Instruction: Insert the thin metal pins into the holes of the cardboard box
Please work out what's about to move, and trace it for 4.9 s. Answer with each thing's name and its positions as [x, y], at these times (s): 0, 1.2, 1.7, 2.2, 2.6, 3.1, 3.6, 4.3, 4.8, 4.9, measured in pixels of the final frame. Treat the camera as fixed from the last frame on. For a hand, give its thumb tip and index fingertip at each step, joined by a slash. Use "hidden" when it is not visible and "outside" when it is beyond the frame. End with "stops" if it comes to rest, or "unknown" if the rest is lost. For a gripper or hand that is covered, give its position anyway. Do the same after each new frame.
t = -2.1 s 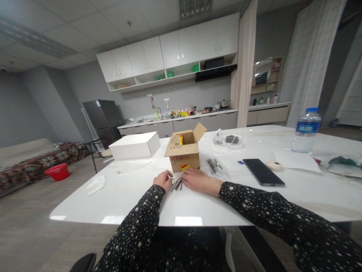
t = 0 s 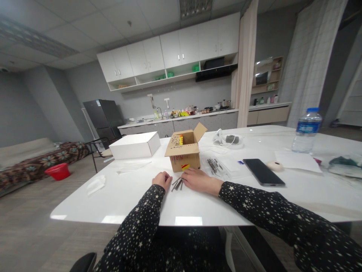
thin metal pin: hidden [167, 175] [166, 172] [167, 172] [168, 172] [168, 173] [162, 168] [155, 146] [168, 147] [169, 147]
left hand: [170, 177]/[169, 179] [169, 176]/[170, 176] [169, 171]/[171, 169] [169, 172]/[171, 169] [172, 172]/[172, 173] [171, 173]/[171, 172] [167, 169]/[166, 167] [158, 147]/[157, 148] [170, 149]/[169, 150] [170, 149]/[169, 150]

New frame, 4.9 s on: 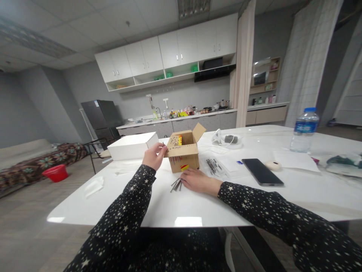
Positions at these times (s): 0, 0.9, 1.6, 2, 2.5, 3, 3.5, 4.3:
thin metal pin: [165, 146] [175, 147] [185, 148] [183, 145] [181, 143] stops
left hand: [167, 148]/[166, 149] [175, 148]/[175, 148] [185, 147]/[186, 148] [184, 144]/[183, 145] [182, 146]/[182, 146] stops

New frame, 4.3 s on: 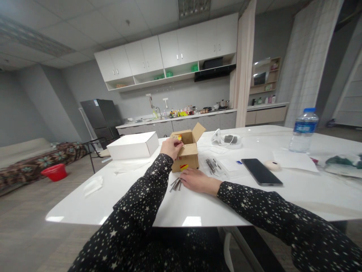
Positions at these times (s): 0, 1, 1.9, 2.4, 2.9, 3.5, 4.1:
left hand: [183, 144]/[183, 146] [183, 144]/[182, 147] [182, 146]/[181, 135] [182, 144]/[183, 138] [182, 145]/[184, 137] [182, 145]/[184, 145] [183, 145]/[183, 144]

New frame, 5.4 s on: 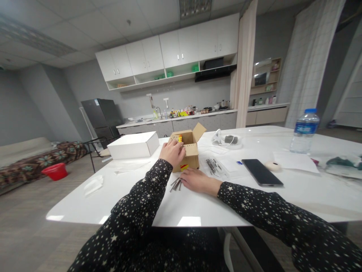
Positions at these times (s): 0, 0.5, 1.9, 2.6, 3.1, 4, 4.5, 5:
thin metal pin: [175, 181] [175, 181] [176, 178] [175, 178] [163, 168] [163, 170] [165, 170] [166, 171]
left hand: [184, 148]/[184, 145] [182, 150]/[182, 148] [172, 180]/[172, 181] [171, 178]/[170, 179] [164, 167]/[163, 168] [165, 170]/[166, 169] [167, 170]/[167, 169] [168, 171]/[170, 170]

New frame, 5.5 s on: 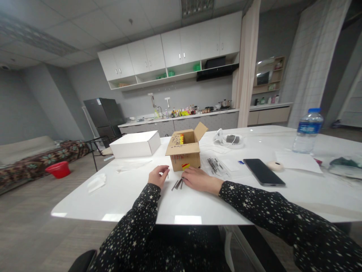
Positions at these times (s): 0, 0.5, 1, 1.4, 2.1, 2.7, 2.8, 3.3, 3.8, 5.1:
thin metal pin: [167, 174] [168, 174] [168, 173] [168, 174] [146, 155] [177, 138] [179, 139] [181, 143] [182, 143] [184, 142]
left hand: [168, 170]/[169, 168] [169, 171]/[169, 170] [171, 172]/[171, 171] [170, 173]/[170, 173] [151, 152]/[147, 151] [179, 140]/[178, 139] [181, 141]/[180, 140] [181, 145]/[182, 145] [182, 145]/[183, 144] [184, 146]/[186, 143]

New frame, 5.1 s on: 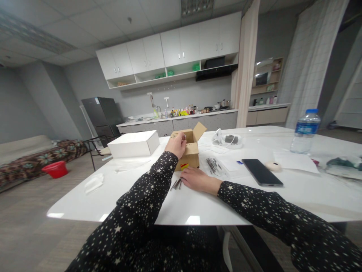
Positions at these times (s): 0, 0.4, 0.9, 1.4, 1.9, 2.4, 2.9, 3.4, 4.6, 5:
left hand: [185, 142]/[187, 139] [185, 142]/[187, 140] [187, 143]/[188, 141] [187, 144]/[189, 135] [186, 144]/[189, 141] [184, 144]/[188, 144] [179, 144]/[182, 142] [159, 159]/[160, 156] [173, 179]/[173, 179] [172, 178]/[172, 179]

